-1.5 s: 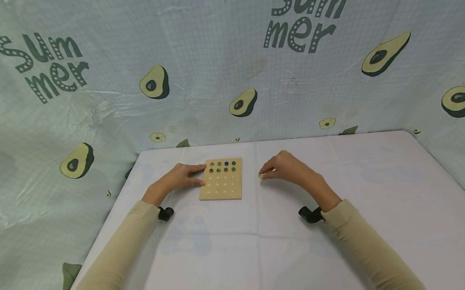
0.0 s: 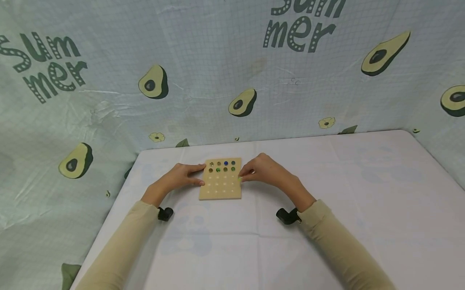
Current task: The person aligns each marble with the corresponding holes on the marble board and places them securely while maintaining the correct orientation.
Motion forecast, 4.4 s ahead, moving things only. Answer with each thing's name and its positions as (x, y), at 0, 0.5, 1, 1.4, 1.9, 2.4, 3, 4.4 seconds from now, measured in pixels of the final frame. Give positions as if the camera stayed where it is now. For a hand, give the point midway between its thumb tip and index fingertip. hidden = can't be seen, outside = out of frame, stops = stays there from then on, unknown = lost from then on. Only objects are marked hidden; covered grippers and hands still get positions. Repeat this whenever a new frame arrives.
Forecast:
yellow-green glass marble: (240, 179) (233, 177) (226, 177) (219, 176) (212, 175) stops
right hand: (237, 180) (231, 179) (223, 179) (216, 177) (208, 176) (206, 176) (208, 177) (262, 178)

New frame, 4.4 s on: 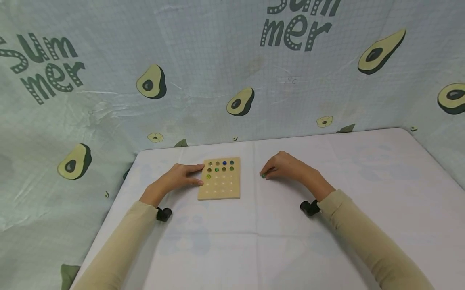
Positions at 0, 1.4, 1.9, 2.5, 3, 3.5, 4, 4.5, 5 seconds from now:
green glass marble: (263, 176) (260, 172) (256, 173) (244, 174) (232, 173) (227, 174) (220, 175) (217, 176) (216, 176)
right hand: (260, 177) (257, 174) (253, 174) (241, 175) (229, 175) (223, 174) (217, 175) (212, 176) (212, 177)

